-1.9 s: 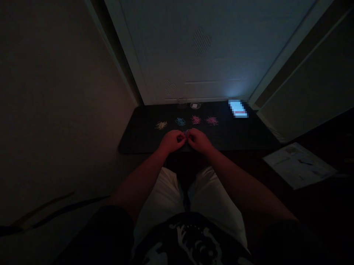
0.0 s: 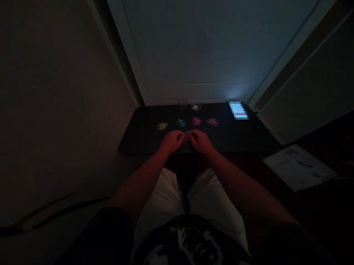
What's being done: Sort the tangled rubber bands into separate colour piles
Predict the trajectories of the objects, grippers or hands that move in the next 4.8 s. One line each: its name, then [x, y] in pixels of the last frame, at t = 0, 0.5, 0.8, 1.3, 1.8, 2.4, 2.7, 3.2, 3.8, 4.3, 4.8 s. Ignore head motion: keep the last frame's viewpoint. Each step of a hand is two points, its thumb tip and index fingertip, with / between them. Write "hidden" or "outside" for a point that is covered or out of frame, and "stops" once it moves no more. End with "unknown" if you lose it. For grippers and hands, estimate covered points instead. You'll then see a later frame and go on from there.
pink rubber band: [187, 135] [187, 135] [187, 136] [186, 135] [186, 134] [186, 136] [186, 136] [186, 136] [185, 136] [184, 135] [174, 129]
left hand: [184, 136]/[184, 138] [186, 140]/[185, 138] [185, 139]/[185, 139] [183, 138]/[183, 138] [182, 137]/[182, 137] [184, 139]/[183, 138] [185, 140]/[184, 138] [184, 139]/[184, 138] [184, 140]/[182, 139] [183, 139]/[182, 139] [174, 129]/[173, 129]

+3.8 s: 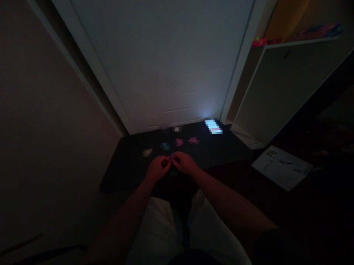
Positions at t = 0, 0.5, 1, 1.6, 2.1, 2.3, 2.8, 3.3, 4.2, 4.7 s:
pink rubber band: [171, 159] [170, 159] [160, 154] [162, 144] [181, 142] hidden hidden hidden hidden hidden
left hand: [170, 163]/[169, 163] [170, 162]/[169, 162] [159, 154]/[159, 154] [161, 145]/[161, 145] [180, 144]/[180, 143] [176, 141]/[178, 140] [164, 161]/[164, 159] [168, 165]/[166, 160] [169, 154]/[170, 153] [172, 157]/[172, 156]
right hand: [173, 161]/[173, 162] [173, 161]/[174, 162] [175, 160]/[175, 160] [177, 158]/[177, 159] [178, 158]/[177, 159] [179, 156]/[178, 157] [188, 150]/[184, 151] [180, 162]/[180, 159] [174, 155]/[174, 156] [174, 156]/[174, 157]

